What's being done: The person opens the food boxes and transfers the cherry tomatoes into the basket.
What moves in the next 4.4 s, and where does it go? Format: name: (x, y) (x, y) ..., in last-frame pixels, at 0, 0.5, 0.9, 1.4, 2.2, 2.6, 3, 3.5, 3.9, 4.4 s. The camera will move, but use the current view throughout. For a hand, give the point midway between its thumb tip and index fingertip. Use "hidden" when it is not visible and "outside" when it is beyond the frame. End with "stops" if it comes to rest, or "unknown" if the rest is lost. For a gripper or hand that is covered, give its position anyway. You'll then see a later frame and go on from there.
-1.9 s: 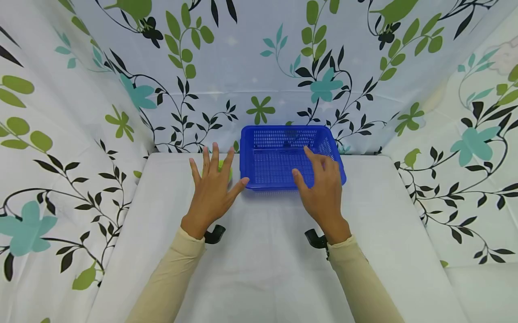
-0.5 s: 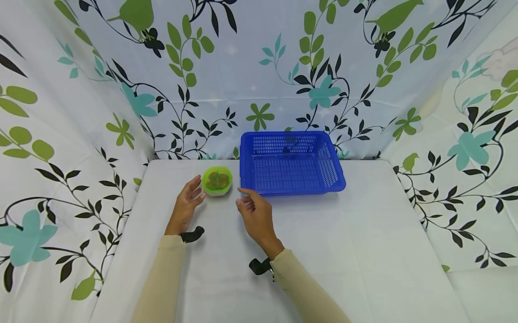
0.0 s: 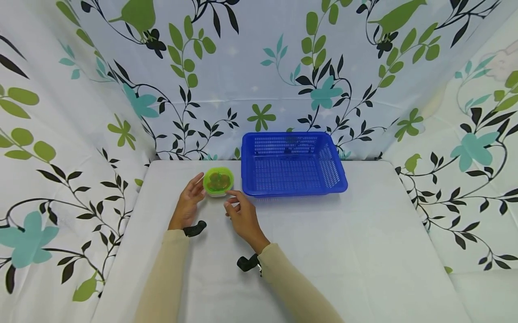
green round plastic lid: (219, 180) (217, 179) (217, 180) (216, 179) (216, 182) (226, 184) (242, 195) (264, 208) (274, 215) (275, 218)
right hand: (222, 197) (222, 191) (222, 190) (220, 190) (222, 194) (233, 198) (249, 210) (269, 221) (280, 227) (281, 227)

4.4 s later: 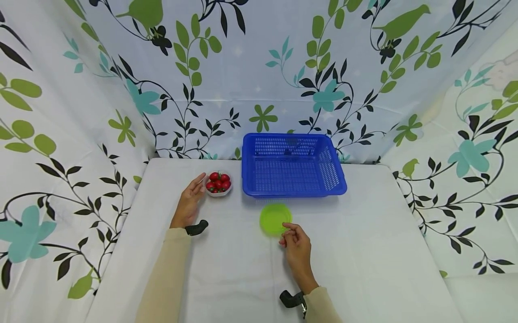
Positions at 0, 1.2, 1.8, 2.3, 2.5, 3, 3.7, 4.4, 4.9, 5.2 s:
red cherry tomato: (210, 186) (210, 186) (210, 186) (210, 186) (210, 186) (210, 186) (209, 186) (210, 185) (209, 178) (213, 172)
right hand: (280, 228) (271, 224) (234, 203) (215, 191) (211, 189) (208, 185) (207, 185) (208, 183) (207, 173) (212, 166)

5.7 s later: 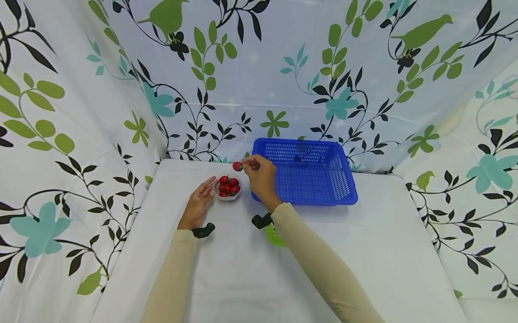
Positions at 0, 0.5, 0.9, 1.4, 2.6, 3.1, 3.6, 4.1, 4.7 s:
red cherry tomato: (237, 166) (250, 163) (261, 165) (265, 169) (263, 175) (265, 177) (270, 183) stops
right hand: (240, 163) (255, 159) (265, 162) (269, 167) (269, 172) (270, 176) (271, 172) (258, 163) (235, 164)

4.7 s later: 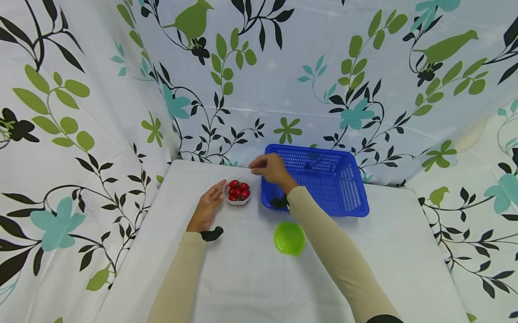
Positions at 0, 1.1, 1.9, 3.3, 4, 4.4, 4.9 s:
red cherry tomato: (234, 184) (234, 184) (234, 184) (240, 178) (261, 172) (273, 170) (280, 174)
right hand: (247, 169) (233, 178) (233, 180) (239, 173) (260, 167) (274, 166) (280, 169)

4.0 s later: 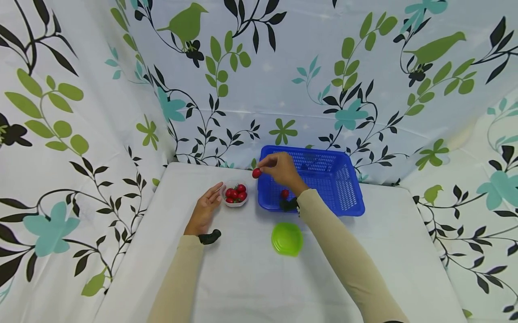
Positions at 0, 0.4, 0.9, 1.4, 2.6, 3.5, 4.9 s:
red cherry tomato: (257, 173) (269, 171) (276, 174) (276, 177) (274, 184) stops
right hand: (256, 168) (270, 167) (276, 170) (275, 172) (275, 180) (260, 163) (229, 187)

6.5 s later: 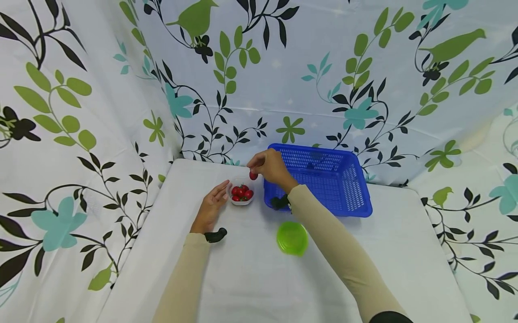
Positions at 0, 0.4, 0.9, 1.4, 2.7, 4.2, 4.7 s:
red cherry tomato: (253, 175) (266, 168) (280, 170) (286, 176) (290, 183) stops
right hand: (246, 169) (260, 161) (276, 162) (283, 169) (283, 175) (233, 180) (230, 186)

